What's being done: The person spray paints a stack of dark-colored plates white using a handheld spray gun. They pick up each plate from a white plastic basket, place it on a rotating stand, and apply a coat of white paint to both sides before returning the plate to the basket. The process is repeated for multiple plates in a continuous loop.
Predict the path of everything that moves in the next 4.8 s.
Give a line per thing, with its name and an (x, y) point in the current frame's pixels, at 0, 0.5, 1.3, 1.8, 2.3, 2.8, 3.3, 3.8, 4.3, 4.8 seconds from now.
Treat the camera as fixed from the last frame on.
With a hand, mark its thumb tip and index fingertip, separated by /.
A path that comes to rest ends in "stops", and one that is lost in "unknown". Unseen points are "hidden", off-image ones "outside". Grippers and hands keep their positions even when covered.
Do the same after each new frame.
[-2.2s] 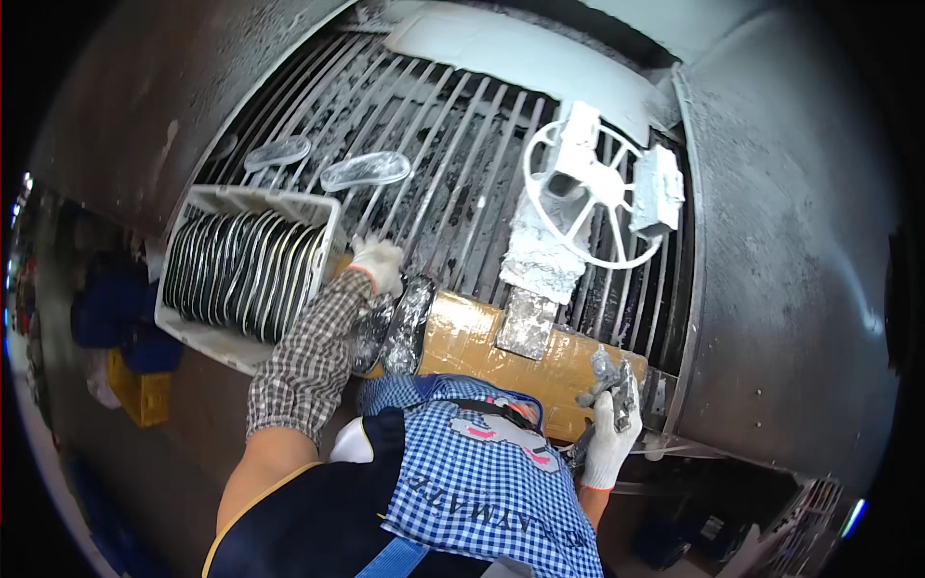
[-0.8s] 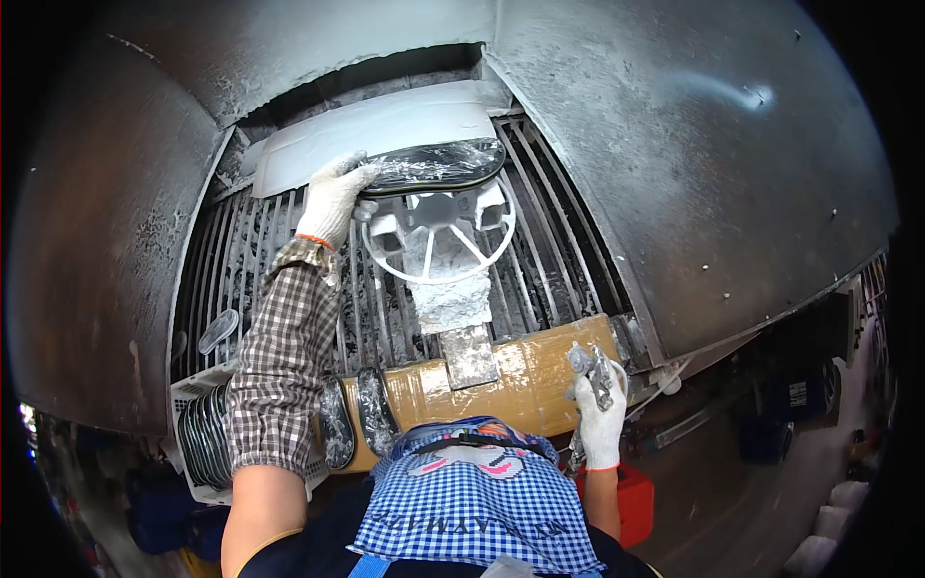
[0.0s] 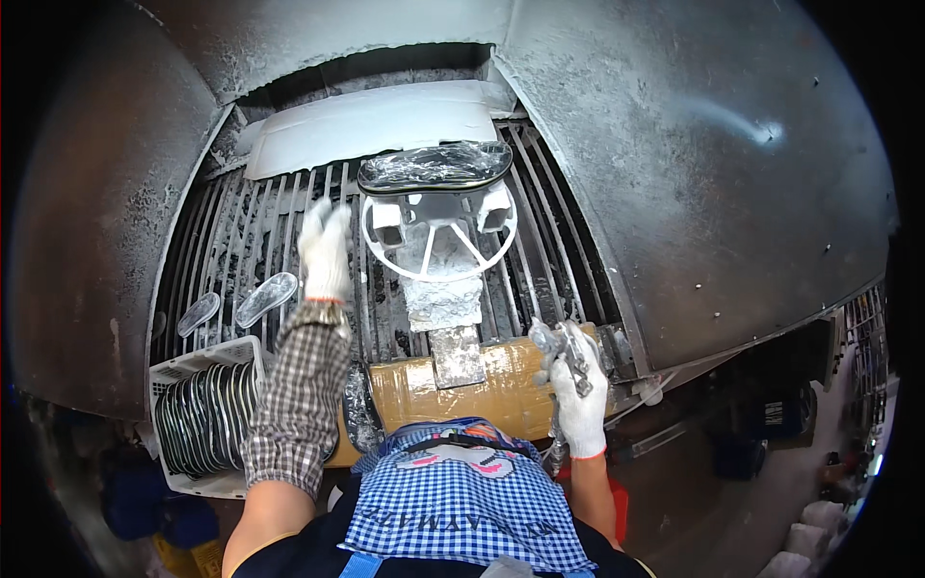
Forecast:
metal spray gun: (565, 355) (450, 261) (496, 241) (533, 244) (565, 246) (597, 239) (605, 264) (592, 273) (563, 272) (540, 240)
white rotating wheel stand: (438, 220) (425, 221) (427, 221) (431, 219) (434, 221) (439, 218) (444, 222) stops
left hand: (346, 211)/(331, 202) (422, 282)/(434, 266) (428, 286)/(439, 274) (421, 286)/(432, 268) (401, 283)/(414, 262) (374, 272)/(390, 258) (417, 286)/(431, 275) (385, 271)/(402, 262) (354, 257)/(367, 249) (334, 237)/(346, 230)
right hand: (558, 358)/(567, 325) (438, 295)/(446, 224) (490, 257)/(501, 215) (530, 255)/(537, 217) (563, 250)/(569, 216) (598, 240)/(604, 209) (606, 273)/(606, 238) (600, 279)/(599, 243) (569, 279)/(564, 240) (541, 247)/(537, 216)

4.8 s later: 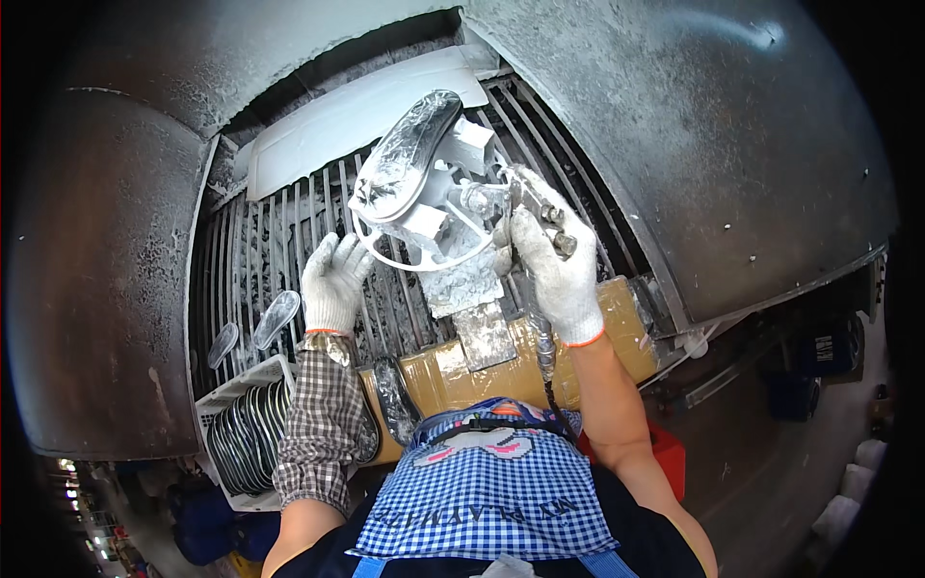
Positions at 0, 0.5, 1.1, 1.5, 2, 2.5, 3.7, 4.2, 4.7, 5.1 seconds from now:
metal spray gun: (517, 207) (536, 207) (516, 209) (555, 207) (526, 215) (598, 218) (551, 266) (509, 228) (547, 201) (503, 221)
left hand: (324, 244)/(336, 234) (345, 257)/(354, 257) (390, 277)/(409, 266) (389, 273)/(403, 264) (373, 273)/(393, 260) (351, 267)/(367, 258) (355, 269)/(374, 256) (371, 282)/(387, 273) (384, 282)/(403, 264) (379, 275)/(398, 255)
right hand: (517, 215)/(512, 180) (525, 221)/(536, 175) (507, 221)/(515, 177) (537, 218)/(560, 175) (514, 233)/(523, 189) (584, 232)/(597, 191) (559, 280)/(556, 224) (508, 246)/(508, 199) (537, 209)/(547, 169) (495, 247)/(506, 190)

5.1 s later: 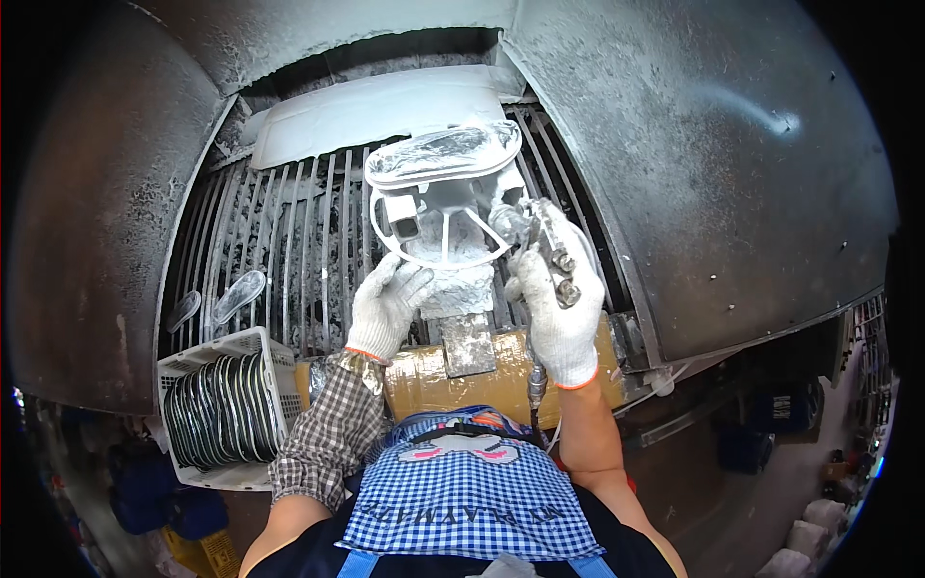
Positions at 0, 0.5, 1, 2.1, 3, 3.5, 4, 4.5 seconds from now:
metal spray gun: (535, 237) (557, 294) (565, 363) (533, 365) stops
oval sole-shaped plate: (442, 153) (442, 153) (438, 155) (225, 245) (240, 276) (343, 299) (279, 285) (264, 291)
oval sole-shaped plate: (238, 296) (238, 296) (238, 296) (295, 231) (296, 258) hidden hidden hidden
left hand: (387, 266)/(406, 251) (402, 271)/(416, 263) (454, 168)/(453, 166) (274, 233)/(269, 245) (276, 265)/(274, 270) (357, 296)/(363, 292) (297, 292)/(313, 295) (388, 350)/(370, 331)
right hand: (524, 259)/(541, 210) (555, 310)/(563, 267) (549, 376)/(568, 338) (520, 380)/(526, 358) (525, 381)/(528, 363) (529, 381)/(532, 365) (528, 377)/(529, 371) (525, 381)/(526, 364)

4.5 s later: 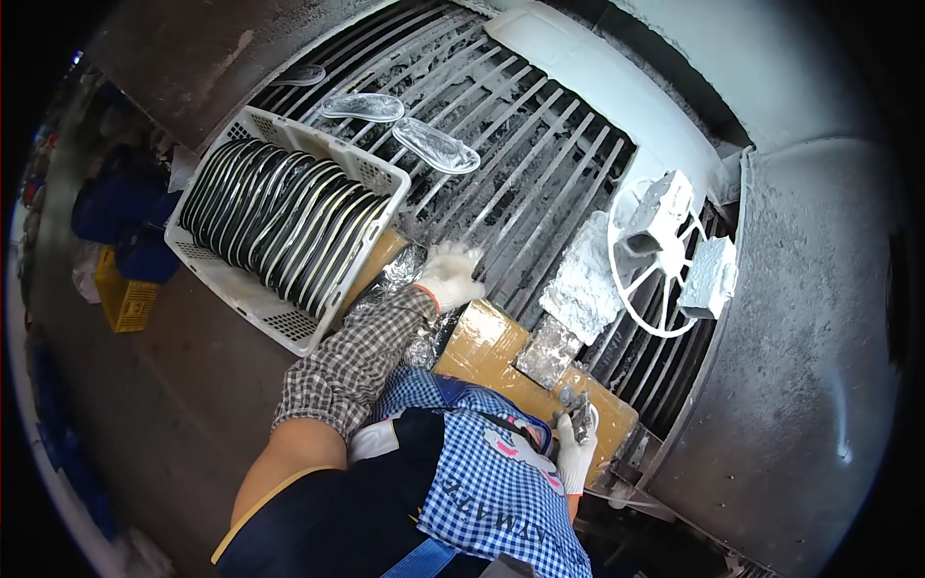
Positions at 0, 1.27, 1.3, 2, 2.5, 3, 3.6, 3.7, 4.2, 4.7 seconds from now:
metal spray gun: (578, 413) (589, 432) (589, 432) (592, 433) (626, 427) (706, 336) (714, 342) (716, 347) (718, 375) (733, 400)
oval sole-shaped plate: (431, 332) (740, 243) (740, 243) (708, 231) stops
left hand: (480, 289)/(475, 255) (714, 169)/(712, 153) (715, 166)/(713, 151) (678, 166)/(669, 161) (652, 150)/(640, 130) (586, 294)/(597, 275) (601, 303)/(613, 290) (598, 301)/(612, 286) (595, 288)/(610, 278) (584, 264)/(599, 258)
right hand: (564, 417)/(572, 404) (577, 432)/(587, 418) (577, 432)/(588, 417) (578, 434)/(593, 418) (614, 434)/(641, 413) (688, 356)/(723, 308) (703, 352)/(733, 326) (706, 357)/(733, 330) (710, 382)/(733, 359) (730, 405)/(749, 383)

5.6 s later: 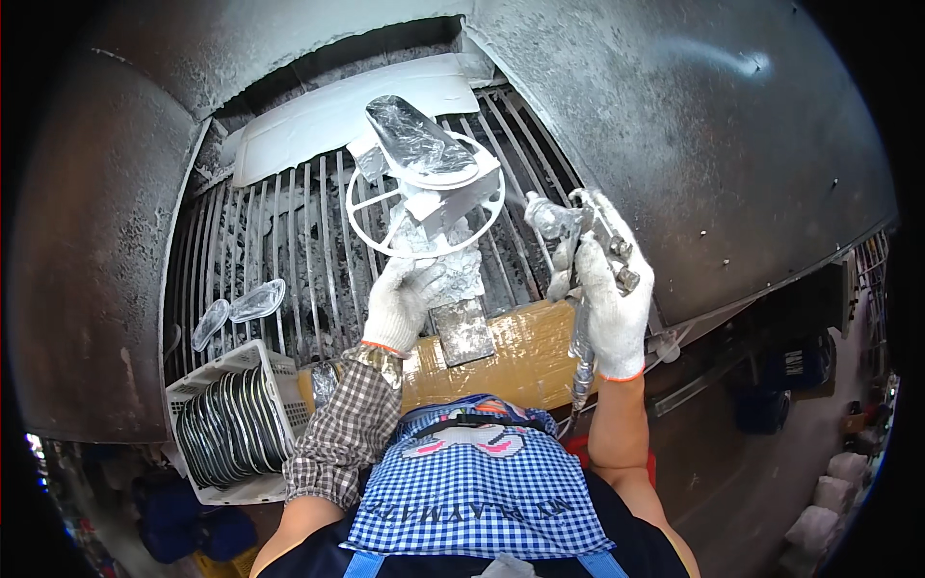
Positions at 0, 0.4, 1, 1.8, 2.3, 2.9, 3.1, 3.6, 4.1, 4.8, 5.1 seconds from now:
metal spray gun: (581, 231) (575, 226) (522, 208) (527, 196) (543, 191) (536, 191) (491, 206) (555, 191) (591, 220) (586, 241) (578, 238)
left hand: (405, 260)/(418, 248) (371, 257)/(388, 245) (331, 242)/(343, 238) (312, 225)/(325, 220) (305, 216)/(316, 211) (372, 252)/(380, 241) (395, 272)/(403, 251) (376, 260)/(388, 249) (342, 251)/(353, 242) (382, 260)/(400, 247) (357, 256)/(376, 242)
right hand: (582, 240)/(583, 199) (580, 234)/(579, 195) (524, 223)/(516, 183) (520, 213)/(525, 173) (534, 207)/(541, 165) (528, 202)/(538, 161) (487, 226)/(487, 182) (545, 207)/(553, 166) (594, 227)/(592, 191) (593, 253)/(593, 207) (584, 255)/(576, 213)

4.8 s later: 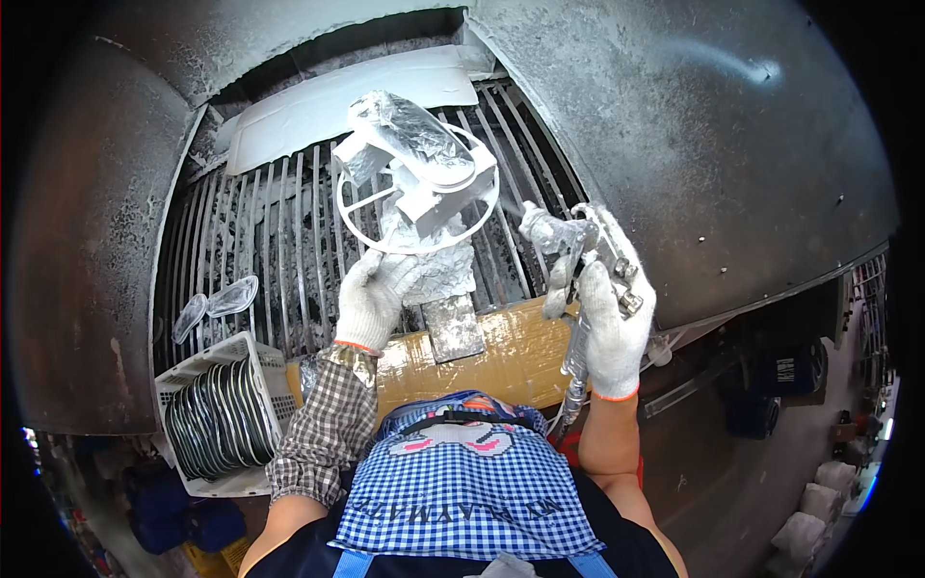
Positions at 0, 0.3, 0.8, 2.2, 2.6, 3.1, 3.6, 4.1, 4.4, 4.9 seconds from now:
metal spray gun: (581, 246) (573, 243) (494, 227) (517, 255) (544, 299) (390, 217) (441, 199) (501, 247) (536, 249) (431, 243)
left hand: (372, 256)/(391, 242) (347, 251)/(367, 236) (345, 259)/(358, 250) (361, 260)/(371, 249) (419, 224)/(424, 211) (417, 264)/(422, 245) (413, 267)/(419, 254) (400, 248)/(403, 237) (431, 250)/(441, 241) (448, 245)/(459, 238)
right hand: (587, 259)/(591, 211) (578, 261)/(573, 216) (493, 248)/(492, 200) (510, 272)/(517, 227) (539, 311)/(550, 274) (391, 241)/(392, 178) (428, 220)/(442, 169) (500, 262)/(513, 213) (543, 258)/(558, 211) (431, 262)/(445, 196)

